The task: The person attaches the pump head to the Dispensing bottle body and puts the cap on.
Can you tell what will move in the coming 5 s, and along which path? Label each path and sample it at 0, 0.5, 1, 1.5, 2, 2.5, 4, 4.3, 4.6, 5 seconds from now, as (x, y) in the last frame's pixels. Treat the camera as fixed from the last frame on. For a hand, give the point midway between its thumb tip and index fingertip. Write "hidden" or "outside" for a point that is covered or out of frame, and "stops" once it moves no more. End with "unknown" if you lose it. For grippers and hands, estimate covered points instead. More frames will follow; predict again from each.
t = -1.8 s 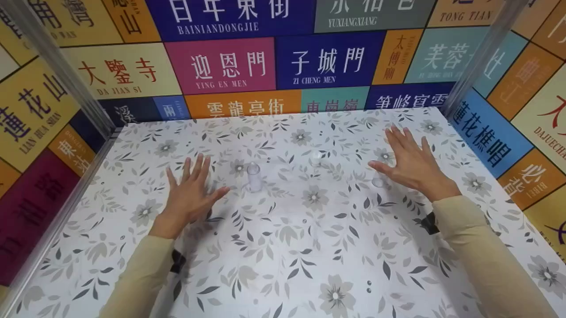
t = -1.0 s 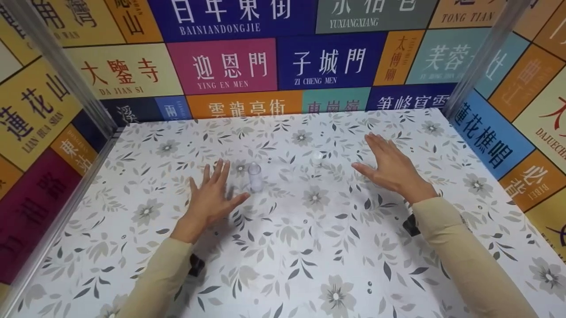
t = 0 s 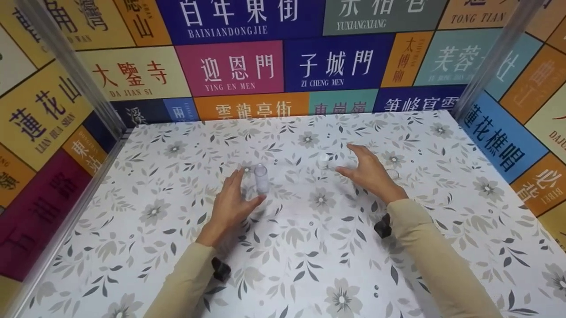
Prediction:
white pump head: (324, 160) (324, 160) (324, 160) (324, 160) (324, 160) (323, 159) (321, 155) (315, 154) (310, 153) (302, 153)
left hand: (259, 178) (262, 175) (265, 173) (268, 168) (271, 170) stops
right hand: (347, 152) (339, 155) (332, 154) (328, 156) (328, 156) (327, 157) (325, 152) (320, 151) (315, 149) (308, 149)

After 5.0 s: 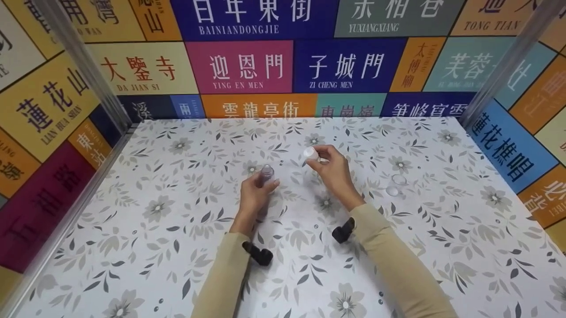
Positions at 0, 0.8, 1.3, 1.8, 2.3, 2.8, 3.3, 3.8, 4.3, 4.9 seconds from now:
white pump head: (310, 155) (298, 154) (288, 153) (280, 156) (275, 154) (270, 158) (267, 160) stops
right hand: (315, 151) (299, 150) (291, 148) (282, 149) (281, 149) (274, 152) (272, 153) stops

